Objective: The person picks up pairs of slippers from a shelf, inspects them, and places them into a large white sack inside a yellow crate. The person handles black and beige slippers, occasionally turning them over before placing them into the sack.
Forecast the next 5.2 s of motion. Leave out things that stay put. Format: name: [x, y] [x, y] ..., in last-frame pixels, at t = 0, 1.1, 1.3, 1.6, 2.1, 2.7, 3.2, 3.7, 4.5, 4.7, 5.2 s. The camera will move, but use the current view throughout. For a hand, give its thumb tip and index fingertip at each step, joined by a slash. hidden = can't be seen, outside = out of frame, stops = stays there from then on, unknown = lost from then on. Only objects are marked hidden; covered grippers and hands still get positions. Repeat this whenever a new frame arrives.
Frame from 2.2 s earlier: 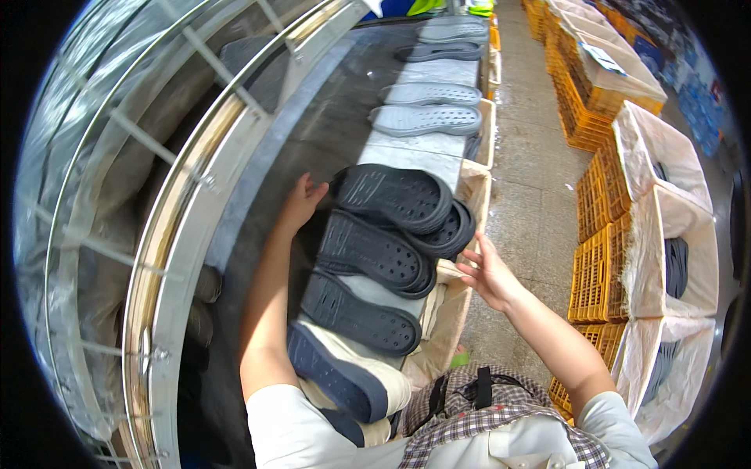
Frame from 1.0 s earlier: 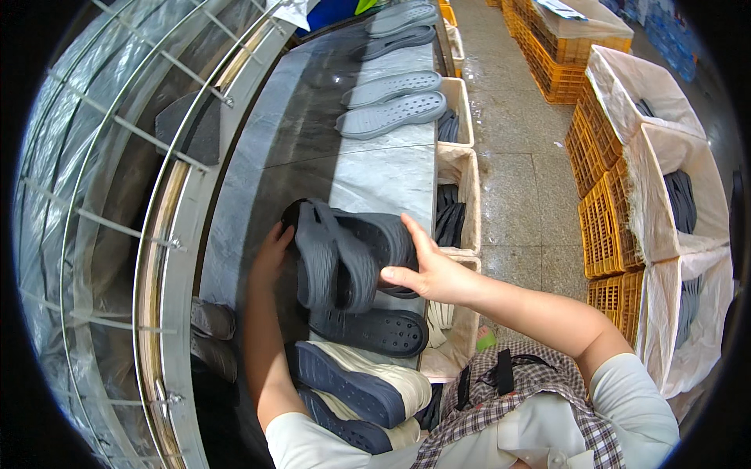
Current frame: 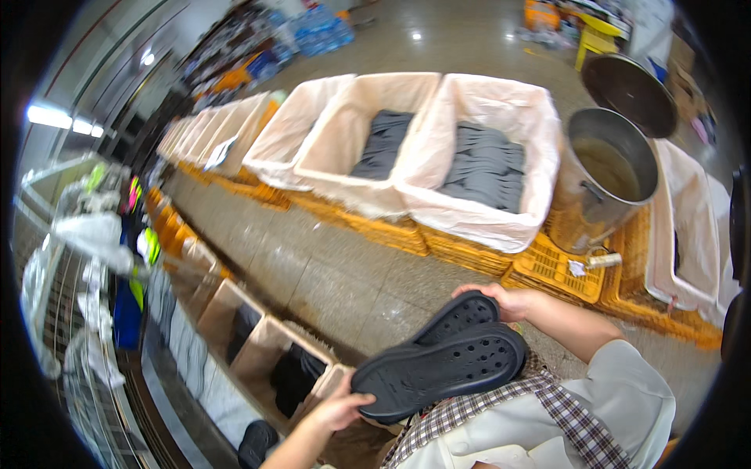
stack of black slipper soles: [440, 361] [614, 161] [609, 171] [607, 177] [607, 169] [629, 112] [600, 127] [493, 143] [283, 374] [276, 375] [288, 378]
left hand: [374, 398]/[367, 367] [587, 146]/[590, 120] [582, 160]/[593, 142] [581, 169]/[596, 161] [576, 155]/[592, 144] [571, 100]/[597, 83] [547, 124]/[567, 105] [463, 186]/[467, 189] [303, 394]/[295, 408] [290, 394]/[279, 404] [319, 381]/[301, 382]
right hand: [474, 289]/[453, 299] [614, 331]/[608, 330] [615, 337]/[610, 336] [618, 338]/[614, 337] [614, 335]/[610, 335] [619, 311]/[614, 312] [613, 319]/[608, 319] [595, 297]/[591, 299] [488, 296]/[489, 300] [464, 304]/[465, 308] [443, 323]/[446, 326]

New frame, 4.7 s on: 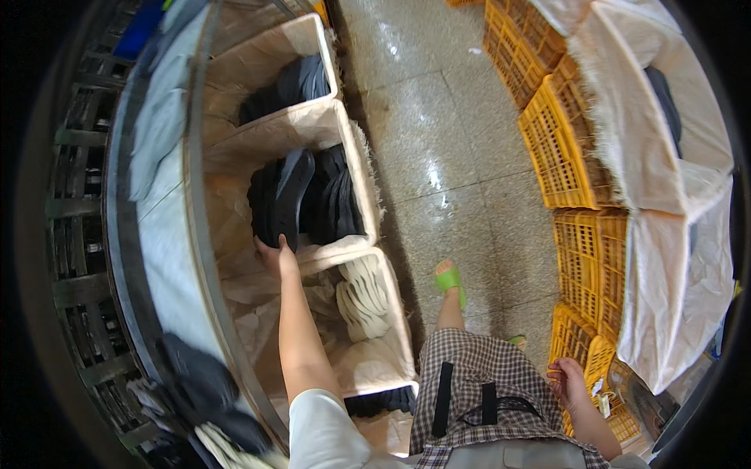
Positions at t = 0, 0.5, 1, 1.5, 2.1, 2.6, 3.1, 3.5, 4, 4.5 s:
stack of black slipper soles: [282, 199] [296, 182] [260, 433] stops
stack of beige and navy soles: hidden hidden hidden [171, 415] [171, 415] hidden hidden hidden hidden outside
left hand: [281, 235]/[256, 238] [325, 216]/[304, 200] [326, 190]/[298, 185] [414, 342]/[404, 319] outside [176, 402]/[185, 397] [165, 380]/[175, 375] [158, 393]/[157, 381] outside outside/[400, 464]
right hand: [563, 360]/[559, 363] [523, 333]/[521, 337] [521, 317]/[518, 319] [544, 291]/[542, 294] [463, 341]/[466, 341] [426, 383]/[428, 378] [439, 396]/[440, 391] [434, 393]/[435, 388] outside/[296, 446] outside/[465, 436]

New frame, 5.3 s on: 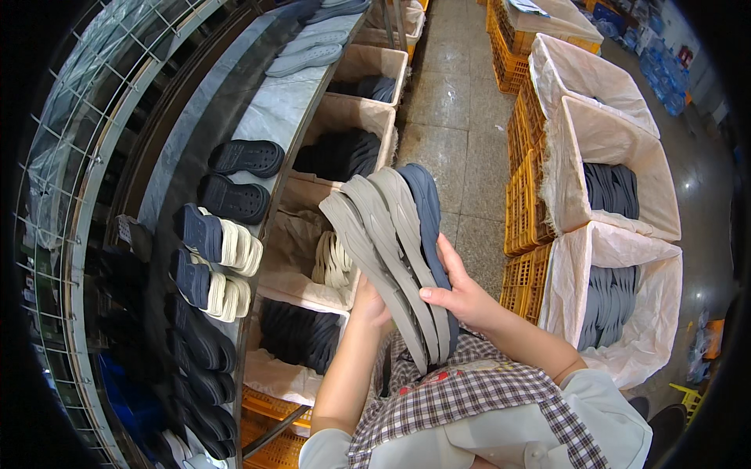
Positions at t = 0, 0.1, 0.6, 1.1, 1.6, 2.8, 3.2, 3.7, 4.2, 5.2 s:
stack of beige and navy soles: [393, 260] [391, 260] [387, 266] [385, 283] [386, 291] [374, 282] [371, 280] [371, 273] [374, 275] [380, 287]
left hand: [388, 259]/[399, 243] [388, 260]/[400, 243] [355, 265]/[376, 251] [341, 275]/[349, 250] [347, 276]/[344, 249] [342, 291]/[338, 255] [351, 298]/[346, 256] [367, 305]/[356, 270] [350, 290]/[357, 261] [339, 287]/[358, 269]
right hand: [422, 290]/[436, 235] [419, 291]/[435, 235] [421, 259]/[414, 237] [413, 259]/[397, 241] [413, 258]/[386, 247] [420, 264]/[394, 238] [424, 279]/[404, 241] [427, 300]/[401, 244] [427, 308]/[401, 248] [449, 251]/[418, 261]

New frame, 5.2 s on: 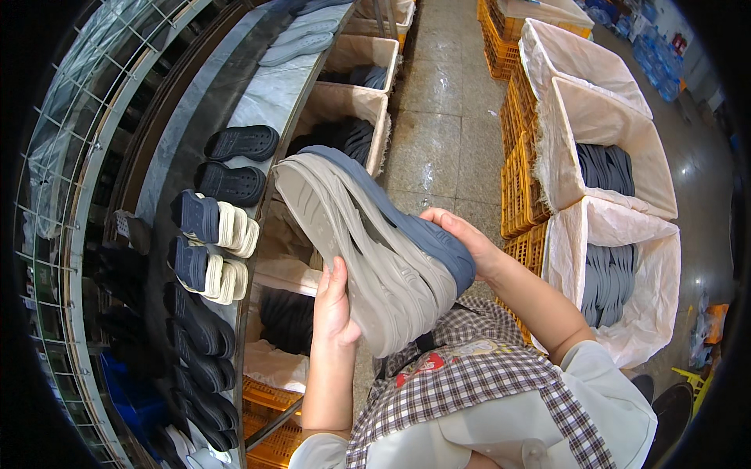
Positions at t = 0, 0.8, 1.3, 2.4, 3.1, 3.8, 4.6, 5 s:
stack of beige and navy soles: [373, 246] [365, 249] [361, 253] [348, 265] [367, 244] [356, 263] [366, 268] [381, 263]
navy slipper sole: [198, 217] [198, 217] [198, 217] [198, 217] [198, 217] [198, 217] [198, 217] [181, 216]
right hand: [441, 215]/[412, 229] [440, 248]/[402, 228] [435, 262]/[398, 239] [429, 276]/[391, 246] [430, 246]/[381, 229] [421, 233]/[353, 227] [403, 259]/[375, 253] [420, 243]/[387, 257]

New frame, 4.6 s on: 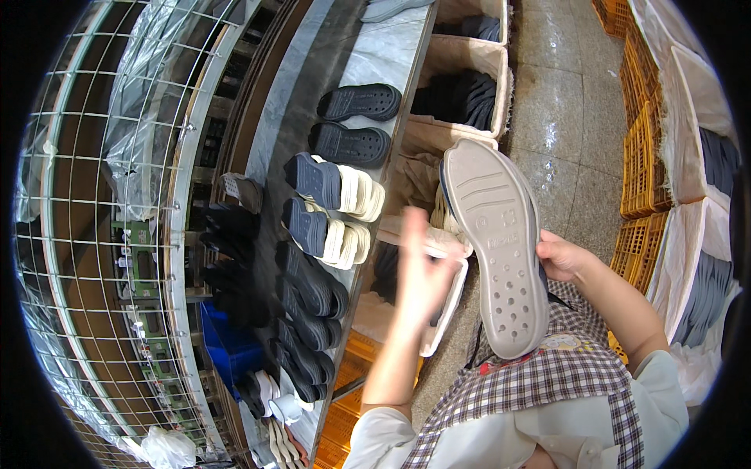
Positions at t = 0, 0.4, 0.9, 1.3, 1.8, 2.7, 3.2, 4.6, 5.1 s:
stack of beige and navy soles: [496, 246] [511, 240] [531, 231] [525, 229] [514, 308] [433, 172] stops
navy slipper sole: [316, 181] [296, 183] [366, 191] [520, 244] [515, 327] [423, 161] [427, 158] hidden hidden
stack of beige and navy soles: [242, 192] [242, 192] [242, 192] [242, 192] [242, 192] hidden hidden hidden [305, 137]
left hand: [451, 242]/[414, 215] [299, 200]/[294, 195] [280, 288]/[283, 253] [544, 342]/[555, 305] [480, 317]/[487, 288] [434, 202]/[419, 187] [442, 186]/[427, 177] [264, 200]/[268, 198] [292, 216]/[302, 195]
right hand: [538, 245]/[506, 229] [555, 227]/[517, 234] [567, 206]/[527, 221] [538, 226]/[516, 235] [538, 261]/[528, 260] [556, 326]/[556, 329] [557, 312]/[558, 312] [555, 284]/[560, 280] [457, 176]/[452, 153]

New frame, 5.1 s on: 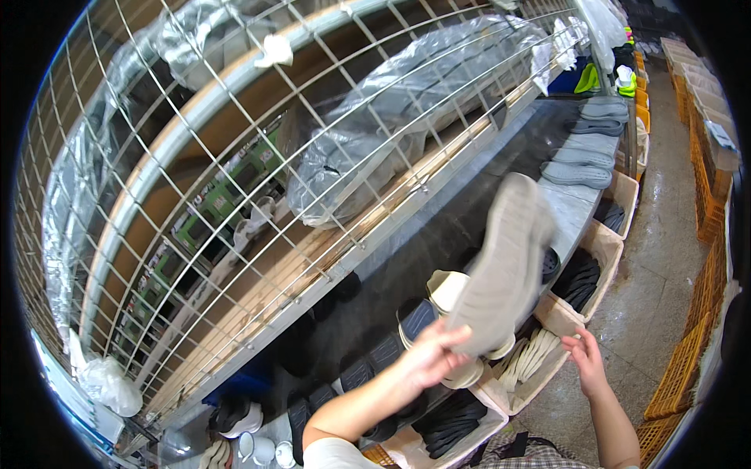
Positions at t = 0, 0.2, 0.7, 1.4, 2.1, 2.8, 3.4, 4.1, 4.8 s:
stack of beige and navy soles: [502, 267] [605, 344] [627, 394] [593, 421] [613, 396] [605, 390] [602, 419] [606, 408] [620, 403]
left hand: [464, 329]/[470, 312] [549, 406]/[550, 374] [606, 390]/[608, 363] [583, 397]/[599, 400] [591, 394]/[601, 383] [583, 409]/[588, 387] [591, 400]/[599, 388] [571, 403]/[581, 392] [535, 404]/[577, 386]
right hand: [581, 352]/[579, 331] [635, 358]/[599, 332] [630, 415]/[635, 374] [628, 392]/[609, 395] [628, 412]/[628, 385] [608, 436]/[622, 394] [599, 441]/[632, 396] [636, 428]/[623, 400] [634, 425]/[618, 396]

